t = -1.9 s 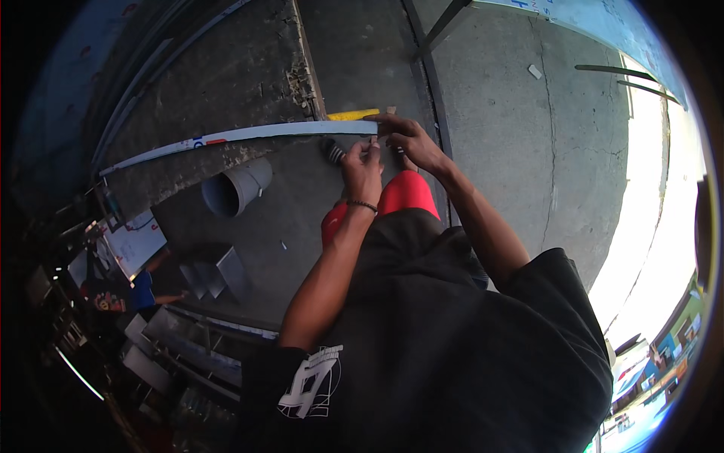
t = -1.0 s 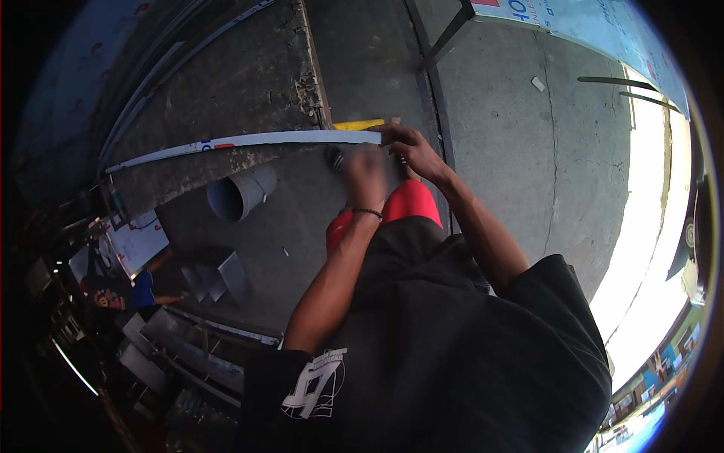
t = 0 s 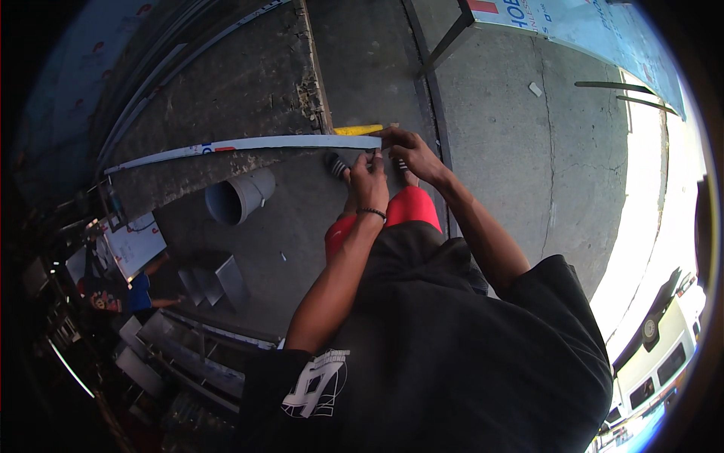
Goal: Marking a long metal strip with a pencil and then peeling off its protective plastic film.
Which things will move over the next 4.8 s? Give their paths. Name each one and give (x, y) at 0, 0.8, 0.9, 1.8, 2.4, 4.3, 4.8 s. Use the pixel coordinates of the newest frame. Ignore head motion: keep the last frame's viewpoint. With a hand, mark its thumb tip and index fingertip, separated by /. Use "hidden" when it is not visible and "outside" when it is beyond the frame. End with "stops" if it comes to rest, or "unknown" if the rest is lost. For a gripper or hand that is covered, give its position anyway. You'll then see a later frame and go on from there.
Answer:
small pencil: (372, 157) hidden hidden (378, 156) (381, 147) stops

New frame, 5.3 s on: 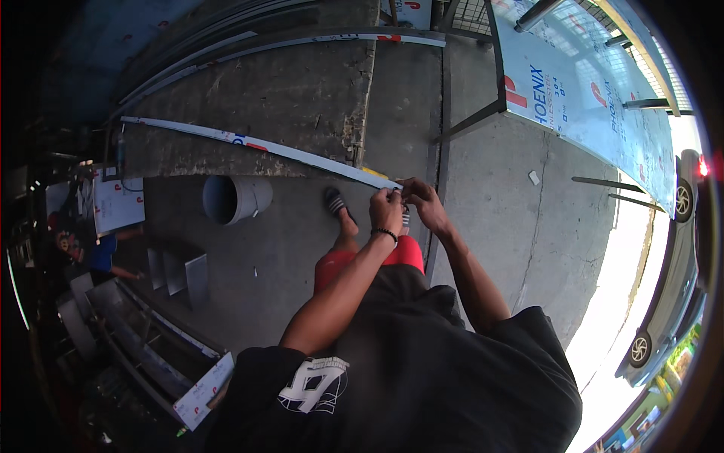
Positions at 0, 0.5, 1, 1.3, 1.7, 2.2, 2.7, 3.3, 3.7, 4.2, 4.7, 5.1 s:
left hand: (398, 185)/(402, 195) (386, 182)/(386, 187) (399, 182)/(393, 180) (375, 157)/(371, 160) (378, 171)/(373, 173) (392, 185)/(395, 199) (390, 186)/(384, 183) (382, 190)/(377, 195) (386, 191)/(392, 204) (389, 193)/(395, 206) (386, 188)/(393, 200) (376, 175)/(383, 186)

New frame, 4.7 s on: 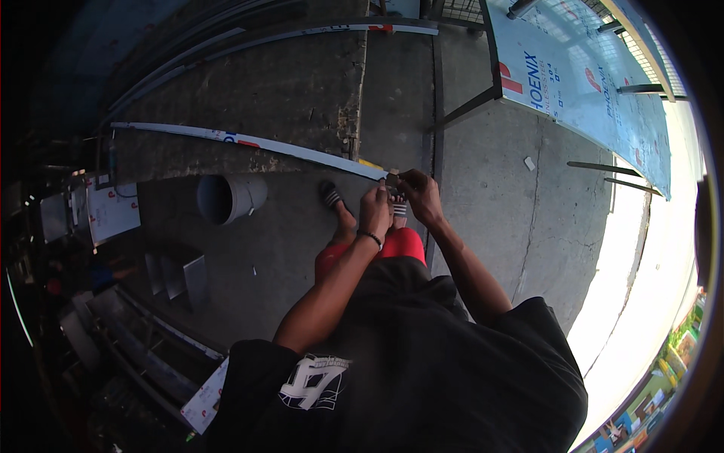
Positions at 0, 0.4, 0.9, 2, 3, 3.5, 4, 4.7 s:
left hand: (382, 179)/(389, 191) (371, 167)/(379, 177) (385, 175)/(383, 169) (382, 170)/(378, 169) (376, 164)/(363, 161) (351, 155)/(346, 158) (264, 144)/(267, 148) (335, 188)/(334, 191)
right hand: (400, 179)/(400, 176) (399, 179)/(400, 177) (399, 179)/(400, 178) (398, 179)/(400, 178) (399, 177)/(402, 177) (400, 176)/(403, 176) (399, 175)/(401, 175) (348, 200)/(355, 202)

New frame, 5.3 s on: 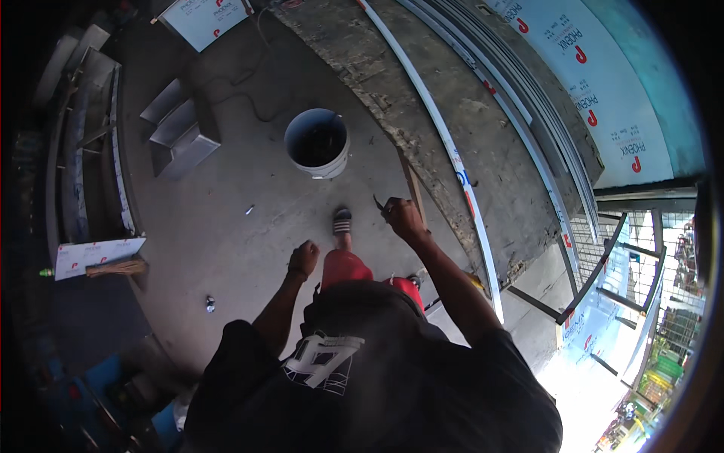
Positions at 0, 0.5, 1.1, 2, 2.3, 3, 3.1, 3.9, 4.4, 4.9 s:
long metal strip with white protective film: (467, 193) (467, 193) (467, 193) (461, 199) (474, 206) (481, 210) (481, 209) (479, 208) (476, 206) (472, 203)
scrap of plastic film: (379, 204) (311, 132) hidden hidden hidden hidden hidden hidden hidden hidden
left hand: (318, 246)/(314, 248) (280, 328)/(283, 335) (256, 223)/(259, 230) (483, 273)/(475, 274) (482, 285)/(475, 289) (482, 283)/(475, 289) (482, 281)/(475, 288) (482, 279)/(474, 284) stops
right hand: (384, 207)/(387, 208) (321, 136)/(320, 132) (364, 158)/(363, 148) (492, 294)/(497, 290) (488, 291)/(497, 283) (488, 292)/(493, 286) (488, 292)/(494, 285) (489, 291)/(494, 284) (488, 290)/(493, 283) (487, 284)/(492, 279)

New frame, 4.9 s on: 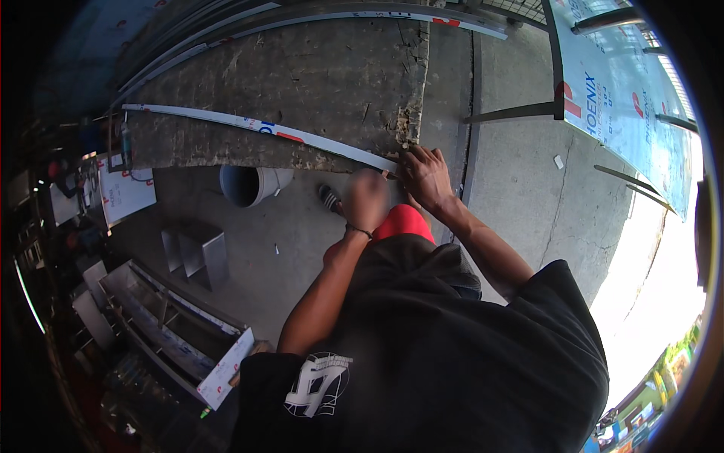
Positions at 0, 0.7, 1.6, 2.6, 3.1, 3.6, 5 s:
right hand: (404, 166)/(404, 155) (403, 166)/(404, 157) (404, 166)/(406, 156) (414, 167)/(411, 156) (443, 156)/(444, 154) (404, 165)/(402, 160) (403, 168)/(405, 165)

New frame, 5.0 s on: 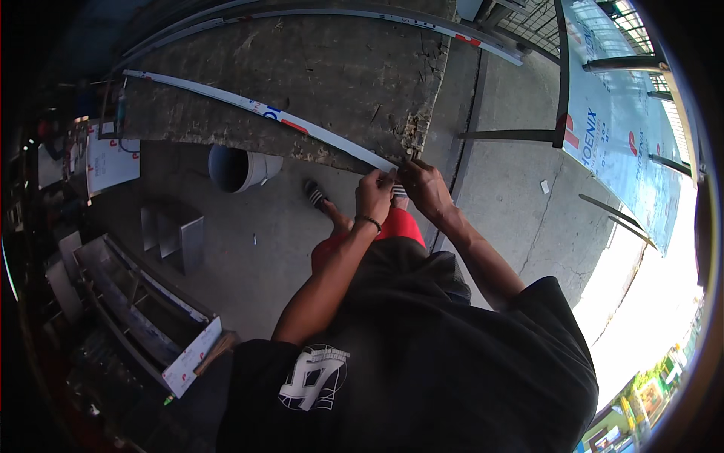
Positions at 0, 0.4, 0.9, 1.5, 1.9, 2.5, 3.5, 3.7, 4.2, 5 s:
long metal strip with white protective film: (297, 122) (298, 121) (297, 120) (301, 116) (304, 120) (304, 117) (298, 115) (297, 116) (297, 115) (246, 106)
small pencil: (389, 173) (368, 176) (373, 177) hidden hidden hidden hidden hidden hidden hidden
left hand: (391, 172)/(390, 181) (371, 175)/(370, 184) (372, 178)/(372, 185) (398, 164)/(396, 157) (400, 165)/(396, 160) (400, 156)/(392, 148) (376, 130)/(366, 131) (378, 134)/(366, 133) (357, 129)/(347, 130) (218, 142)/(217, 144)
right hand: (403, 172)/(405, 170) (399, 173)/(399, 169) (400, 177)/(397, 164) (416, 169)/(415, 163) (438, 178)/(439, 171) (444, 185)/(437, 180) (444, 182)/(439, 177) (443, 180)/(439, 175) (443, 180)/(441, 176) (367, 158)/(365, 140)

